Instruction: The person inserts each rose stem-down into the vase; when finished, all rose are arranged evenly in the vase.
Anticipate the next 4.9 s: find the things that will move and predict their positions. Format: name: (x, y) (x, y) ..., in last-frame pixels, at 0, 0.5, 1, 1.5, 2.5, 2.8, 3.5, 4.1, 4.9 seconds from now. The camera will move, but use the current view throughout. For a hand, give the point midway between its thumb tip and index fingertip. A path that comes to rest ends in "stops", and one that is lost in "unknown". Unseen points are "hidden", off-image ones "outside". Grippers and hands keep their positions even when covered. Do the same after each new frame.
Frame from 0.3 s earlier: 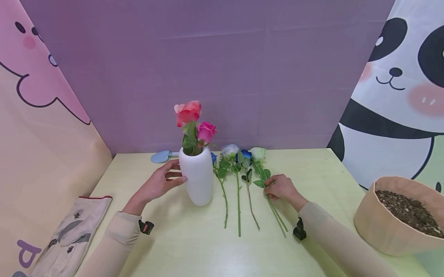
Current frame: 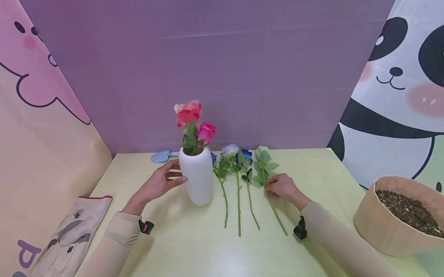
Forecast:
pale green-white rose: (263, 172) (262, 171) (263, 171) (265, 167) (265, 155) (269, 150) (274, 141) (275, 138) (277, 135)
right hand: (272, 185) (270, 184) (271, 181) (273, 173) (271, 160) (273, 155) (276, 146) (274, 142) (277, 140)

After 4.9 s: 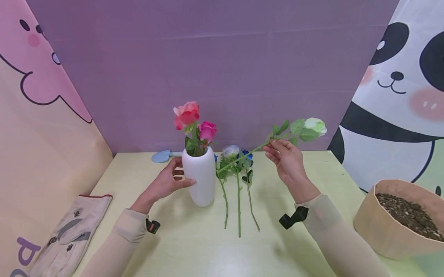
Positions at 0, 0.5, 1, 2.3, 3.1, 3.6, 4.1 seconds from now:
pale green-white rose: (279, 137) (279, 131) (277, 126) (249, 125) (235, 121) (229, 121) (221, 120)
right hand: (278, 141) (280, 135) (278, 129) (248, 130) (233, 131) (228, 131) (223, 132)

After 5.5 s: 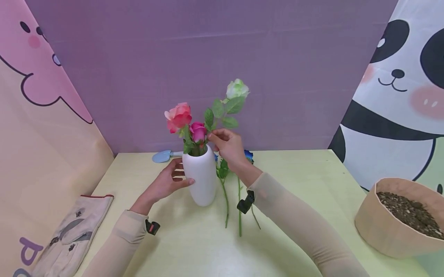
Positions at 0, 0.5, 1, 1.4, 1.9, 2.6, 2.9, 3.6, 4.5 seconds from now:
right hand: (218, 135) (218, 133) (215, 138) (214, 140) (218, 142) (236, 146) (243, 152) (252, 163) (258, 177)

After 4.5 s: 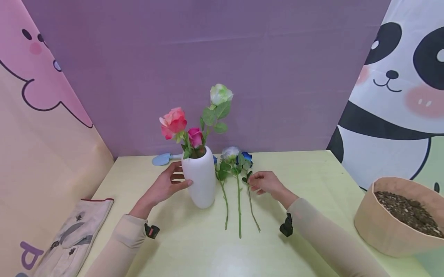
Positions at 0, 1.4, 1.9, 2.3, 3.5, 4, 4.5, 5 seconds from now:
dark blue rose: (246, 178) (246, 177) (250, 172) (252, 164) (257, 145) (260, 138) (262, 132) (265, 127)
right hand: (257, 179) (254, 185) (259, 179) (260, 170) (261, 153) (263, 146) (263, 139) (265, 134)

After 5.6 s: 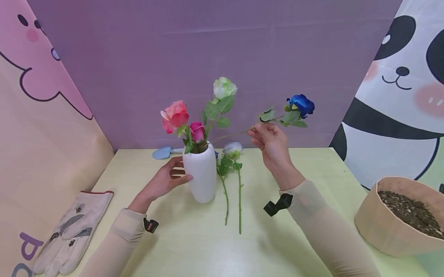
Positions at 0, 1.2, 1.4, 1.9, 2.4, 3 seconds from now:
dark blue rose: (270, 121) (239, 120) (235, 119) (228, 118) (223, 117) (218, 119)
right hand: (265, 126) (234, 131) (231, 131) (226, 130) (224, 129) (222, 130)

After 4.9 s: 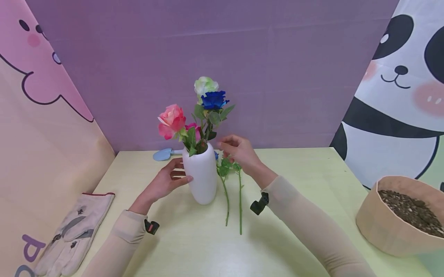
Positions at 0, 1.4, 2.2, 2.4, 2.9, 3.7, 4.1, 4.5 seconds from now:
pale lavender rose: (239, 175) (239, 175) (239, 175) (239, 175) (239, 175) (242, 174) (245, 172) (249, 165)
right hand: (227, 144) (246, 165) (249, 177) (248, 179) (247, 181) (249, 182) (252, 177) (255, 168)

